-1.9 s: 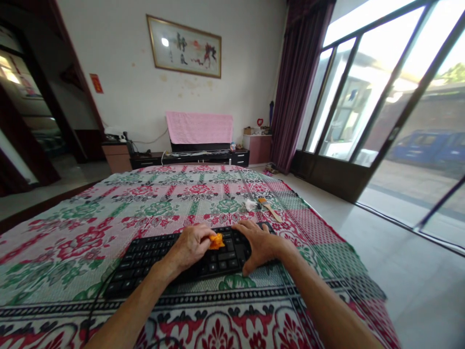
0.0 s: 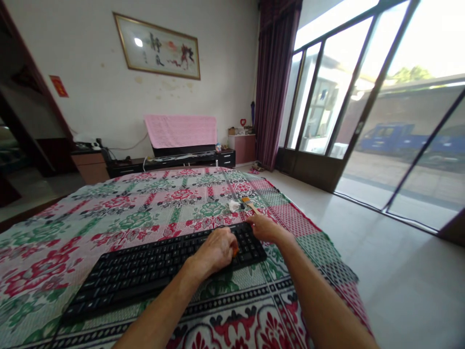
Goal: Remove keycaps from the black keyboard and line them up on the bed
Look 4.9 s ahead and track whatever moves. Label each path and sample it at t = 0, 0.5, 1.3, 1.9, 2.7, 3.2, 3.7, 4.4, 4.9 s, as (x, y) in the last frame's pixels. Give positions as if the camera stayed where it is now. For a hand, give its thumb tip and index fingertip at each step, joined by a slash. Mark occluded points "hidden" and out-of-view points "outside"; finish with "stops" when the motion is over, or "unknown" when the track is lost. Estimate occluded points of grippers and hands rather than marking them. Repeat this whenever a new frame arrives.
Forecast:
orange cloth: (235, 249) (244, 246) (255, 243) (260, 248) (263, 255) (248, 259) (238, 253) (234, 256) (226, 252)
left hand: (231, 246)/(237, 249) (239, 243)/(244, 248) (252, 239)/(253, 245) (258, 242)/(257, 249) (258, 252)/(256, 259) (247, 255)/(246, 262) (236, 251)/(236, 258) (231, 255)/(233, 262) (221, 252)/(225, 258)
right hand: (255, 228)/(247, 229) (259, 231)/(246, 229) (260, 229)/(245, 226) (263, 230)/(247, 227) (262, 229)/(247, 227) (261, 229)/(246, 228) (248, 223)/(238, 220) (245, 227)/(236, 227) (241, 229)/(232, 230)

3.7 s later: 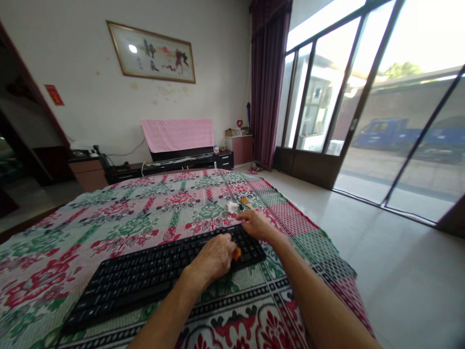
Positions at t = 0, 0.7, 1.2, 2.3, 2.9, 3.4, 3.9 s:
orange cloth: (237, 254) (234, 256) (225, 253) (220, 266) (222, 257) (214, 258) (208, 259)
left hand: (235, 252)/(235, 258) (231, 256)/(232, 263) (220, 253)/(225, 259) (214, 267)/(221, 273) (216, 256)/(220, 263) (208, 257)/(214, 263) (200, 258)/(207, 263)
right hand: (246, 224)/(237, 221) (244, 227)/(235, 228) (240, 229)/(231, 231) stops

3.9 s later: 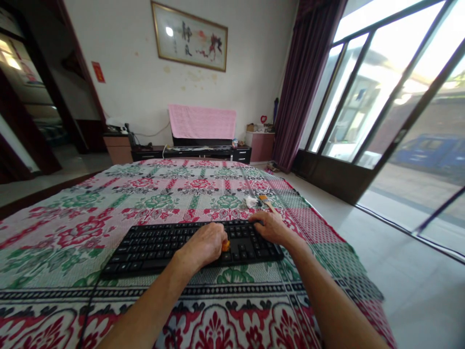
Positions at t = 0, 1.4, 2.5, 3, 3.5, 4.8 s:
orange cloth: (226, 246) (221, 244) (206, 250) (194, 255) (195, 250) (183, 250)
left hand: (220, 244)/(224, 250) (216, 243)/(220, 249) (199, 246)/(205, 250) (189, 252)/(196, 253) (189, 249)/(196, 250) (178, 248)/(184, 250)
right hand: (258, 224)/(248, 223) (258, 225)/(248, 224) (258, 225)/(248, 223) (257, 224)/(249, 223) (223, 256)/(219, 218) (216, 267)/(207, 225)

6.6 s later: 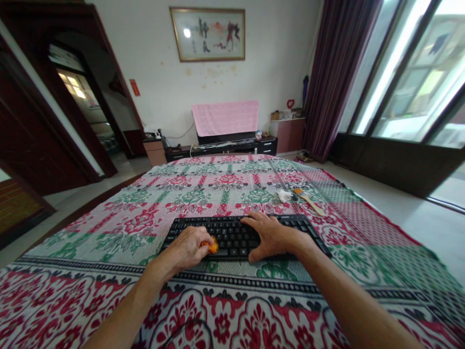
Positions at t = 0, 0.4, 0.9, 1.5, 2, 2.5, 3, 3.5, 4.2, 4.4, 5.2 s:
orange cloth: (212, 246) (217, 250) (219, 253) (223, 253) (206, 247) (210, 245) (210, 239) (195, 237) (185, 243) (189, 251) (176, 252)
left hand: (208, 246)/(214, 251) (217, 248)/(219, 255) (221, 250)/(222, 258) (218, 250)/(220, 257) (198, 247)/(205, 249) (202, 244)/(209, 247) (203, 238)/(208, 243) (189, 236)/(195, 237) (179, 242)/(186, 242) (181, 249)/(189, 249) (168, 249)/(177, 252)

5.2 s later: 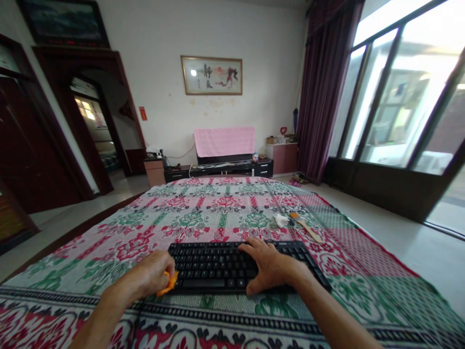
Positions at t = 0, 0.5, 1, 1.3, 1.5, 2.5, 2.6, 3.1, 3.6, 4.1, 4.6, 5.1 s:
orange cloth: (169, 282) (166, 282) (165, 281) (166, 282) (162, 281) (163, 279) (163, 276) (162, 267) (160, 273) (155, 283) (157, 280) (159, 278)
left hand: (162, 279)/(171, 282) (158, 278)/(168, 282) (159, 278)/(168, 280) (157, 276)/(166, 279) (156, 276)/(164, 279) (156, 276)/(164, 278) (154, 273)/(162, 275) (156, 266)/(162, 267) (155, 274)/(160, 275) (152, 284)/(162, 283) unknown

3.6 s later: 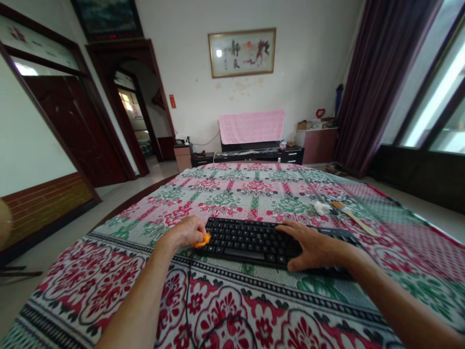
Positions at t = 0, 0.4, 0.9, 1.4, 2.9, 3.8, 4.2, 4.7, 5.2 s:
orange cloth: (203, 239) (200, 246) (199, 245) (199, 245) (203, 217) (271, 213) (303, 211) (306, 212) (306, 212)
right hand: (293, 270)/(277, 227) (294, 271)/(277, 226) (298, 276)/(276, 228) (297, 275)/(277, 227) (296, 267)/(279, 226) (277, 213)/(272, 212) (307, 216)/(306, 213) (318, 214)/(317, 222) (303, 221)/(306, 232)

